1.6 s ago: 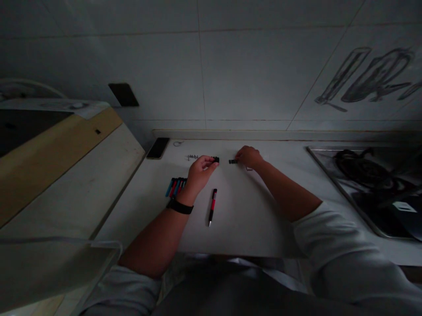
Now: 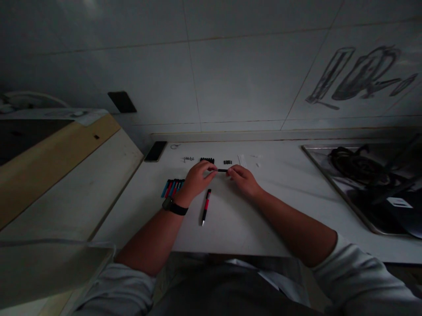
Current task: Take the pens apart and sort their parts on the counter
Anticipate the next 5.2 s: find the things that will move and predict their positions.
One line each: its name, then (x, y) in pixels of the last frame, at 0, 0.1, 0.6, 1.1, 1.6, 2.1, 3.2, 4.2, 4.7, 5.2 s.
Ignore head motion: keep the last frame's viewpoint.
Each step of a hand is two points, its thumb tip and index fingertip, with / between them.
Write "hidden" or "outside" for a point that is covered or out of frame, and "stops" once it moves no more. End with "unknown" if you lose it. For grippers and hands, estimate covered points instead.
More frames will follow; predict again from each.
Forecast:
black pen grip section: (222, 170) (223, 170) (223, 171) (223, 171) (224, 170) (223, 172) (222, 171) (214, 162) stops
left hand: (216, 172)/(217, 170) (216, 173)/(217, 171) (217, 173)/(217, 172) (217, 173)/(217, 173) (217, 170)/(216, 173) (187, 157)/(189, 156) (198, 163)/(202, 158) (215, 168)/(217, 159) stops
right hand: (229, 170)/(227, 176) (229, 170)/(227, 176) (229, 171)/(228, 176) (227, 172)/(227, 173) (228, 172)/(228, 170) (228, 173)/(227, 171) (226, 173)/(226, 172) (233, 164)/(230, 167) (231, 166)/(228, 170) (230, 168)/(227, 172)

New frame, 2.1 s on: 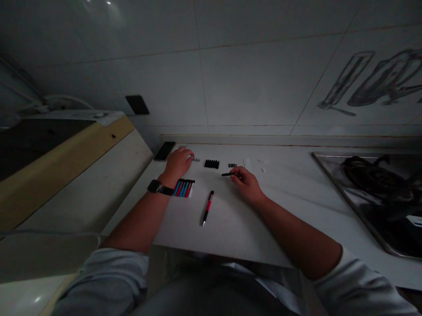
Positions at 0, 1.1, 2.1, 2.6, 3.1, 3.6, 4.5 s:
black pen grip section: (227, 175) (225, 174) (218, 164) stops
red and black pen barrel: (208, 204) (208, 204) (208, 204) (208, 204) (208, 204) (209, 205) (223, 185)
black pen grip section: (205, 216) (205, 216) (205, 216) (205, 216) (205, 216) (205, 216) (231, 187)
left hand: (192, 158)/(194, 157) (202, 164)/(207, 160) (219, 171)/(222, 162) (219, 170)/(220, 162) (217, 170)/(222, 162) (217, 165)/(221, 157) (222, 185)/(223, 178)
right hand: (231, 176)/(231, 174) (229, 177)/(229, 175) (237, 167)/(234, 171) (235, 169)/(231, 173) (233, 171)/(231, 175) (211, 211)/(206, 204) (230, 190)/(226, 188)

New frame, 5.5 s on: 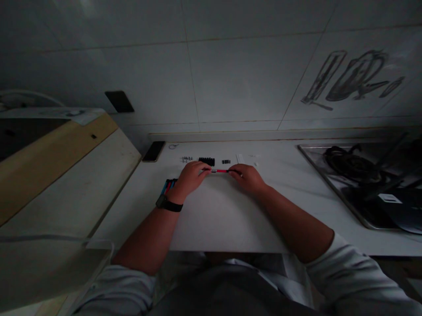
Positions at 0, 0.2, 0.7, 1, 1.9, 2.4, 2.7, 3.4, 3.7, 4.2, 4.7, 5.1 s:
red and black pen barrel: (219, 171) (219, 170) (218, 169) (217, 169) (217, 170) (218, 171) (218, 171) (206, 159) (209, 172) (210, 176) (193, 185) (190, 188)
left hand: (210, 171)/(211, 170) (209, 169)/(211, 169) (208, 168)/(209, 168) (208, 168)/(209, 168) (209, 169)/(210, 168) (209, 169)/(211, 168) (209, 168)/(211, 168) (198, 158)/(196, 156) (208, 168)/(208, 165) (210, 171)/(209, 169) (195, 175)/(196, 174) (194, 179)/(194, 180)

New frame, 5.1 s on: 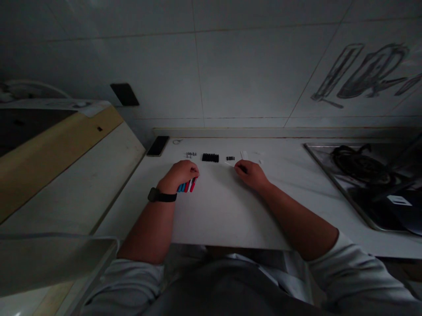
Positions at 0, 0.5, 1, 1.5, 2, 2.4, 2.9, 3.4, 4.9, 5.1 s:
black pen grip section: (241, 168) (238, 169) (223, 173) (217, 173) (217, 172) (217, 172) (217, 173) (217, 172) (219, 168) (217, 167)
white ink refill: (229, 166) (233, 162) (234, 165) (235, 163) (234, 163) (256, 146) (248, 159) (249, 159) hidden hidden
small metal spring: hidden hidden hidden hidden hidden hidden (224, 173) (224, 173) (225, 167) (232, 161)
left hand: (197, 175)/(198, 176) (197, 171)/(198, 171) (226, 177)/(223, 170) (220, 175)/(219, 173) (222, 174)/(219, 171) (221, 174)/(219, 172) (222, 176)/(220, 173) (221, 176)/(220, 172) (222, 170)/(220, 167) (221, 169)/(220, 166)
right hand: (237, 169)/(235, 170) (234, 167)/(235, 168) (229, 168)/(230, 170) (234, 162)/(236, 165) (231, 165)/(232, 167) (253, 149)/(252, 148) (252, 157)/(251, 156) (253, 157)/(252, 157) (227, 167)/(227, 167) (235, 159)/(235, 160)

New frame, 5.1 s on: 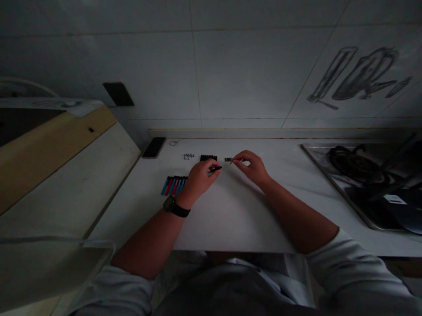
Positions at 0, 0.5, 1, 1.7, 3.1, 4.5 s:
right hand: (234, 160)/(234, 161) (239, 151)/(238, 152) (235, 158)/(235, 158) (236, 159)/(235, 158) (227, 170)/(229, 176) (228, 169)/(227, 174)

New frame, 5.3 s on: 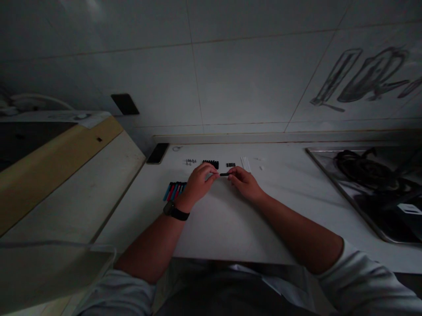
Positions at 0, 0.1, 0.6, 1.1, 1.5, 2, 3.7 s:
left hand: (218, 174)/(217, 175) (216, 172)/(215, 173) (190, 159)/(193, 159) (192, 163)/(195, 164) (191, 162)/(195, 163) (219, 182)/(232, 172) unknown

